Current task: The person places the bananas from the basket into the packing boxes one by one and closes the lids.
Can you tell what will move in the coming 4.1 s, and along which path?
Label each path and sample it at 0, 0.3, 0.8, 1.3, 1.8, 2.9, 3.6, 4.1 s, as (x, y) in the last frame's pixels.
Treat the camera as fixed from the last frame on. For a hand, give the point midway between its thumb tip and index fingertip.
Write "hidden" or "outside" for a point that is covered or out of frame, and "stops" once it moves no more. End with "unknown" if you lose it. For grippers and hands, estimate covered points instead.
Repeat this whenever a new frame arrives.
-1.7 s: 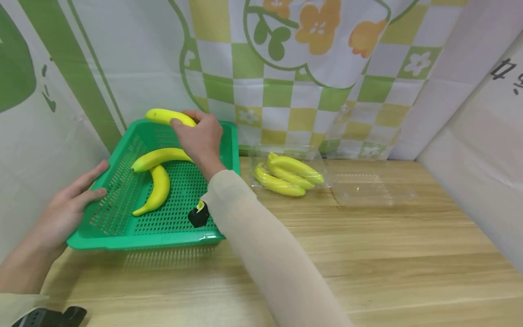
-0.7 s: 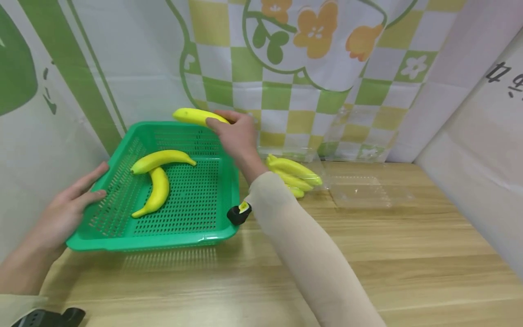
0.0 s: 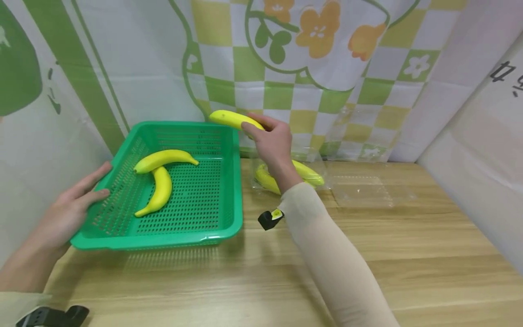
yellow banana: (239, 121) (256, 128) (278, 134) (298, 140) (316, 137) (344, 140) (358, 146) (358, 157)
right hand: (237, 120) (252, 126) (275, 134) (296, 141) (313, 138) (340, 140) (354, 146) (354, 156)

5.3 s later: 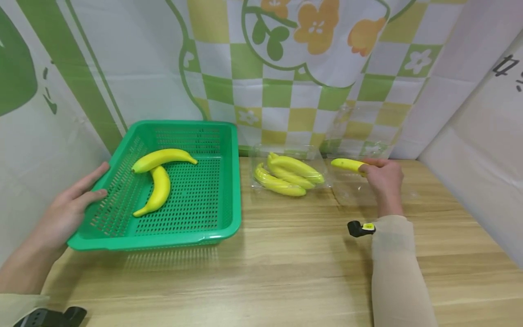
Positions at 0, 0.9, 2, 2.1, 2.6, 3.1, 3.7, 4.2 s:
yellow banana: (355, 165) (353, 174) (352, 177) stops
right hand: (352, 164) (347, 172) (350, 175) (349, 176) (349, 175) (349, 168) (350, 162) (350, 157)

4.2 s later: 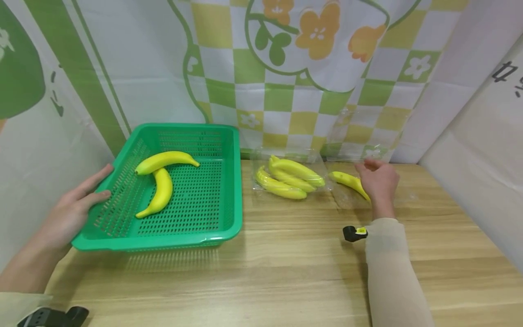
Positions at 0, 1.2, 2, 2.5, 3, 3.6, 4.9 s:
right hand: (350, 161) (344, 155) (339, 152) (334, 149) (323, 147) (305, 144) (249, 139)

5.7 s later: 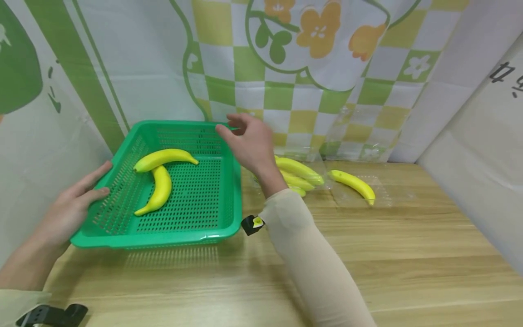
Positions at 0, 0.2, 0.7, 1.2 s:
right hand: (216, 122) (212, 119) (202, 112) (191, 111)

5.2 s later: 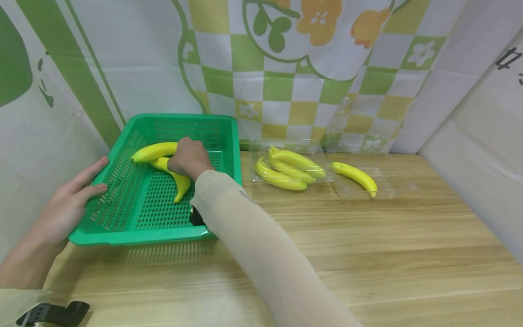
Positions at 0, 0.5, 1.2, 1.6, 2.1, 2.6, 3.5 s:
yellow banana: (179, 174) (177, 158) (181, 152) (175, 139) (178, 128) (178, 119) (191, 107)
right hand: (173, 164) (179, 149) (183, 144) (179, 136) (175, 124) (171, 115) (187, 101)

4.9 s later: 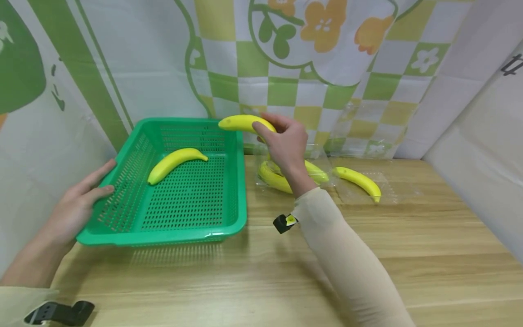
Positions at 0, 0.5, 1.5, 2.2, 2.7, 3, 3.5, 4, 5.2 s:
yellow banana: (253, 123) (275, 129) (303, 140) (321, 137) (328, 139) (336, 139) (348, 141) (360, 147) (367, 164)
right hand: (249, 120) (273, 127) (301, 139) (318, 136) (325, 135) (330, 136) (344, 137) (356, 143) (363, 159)

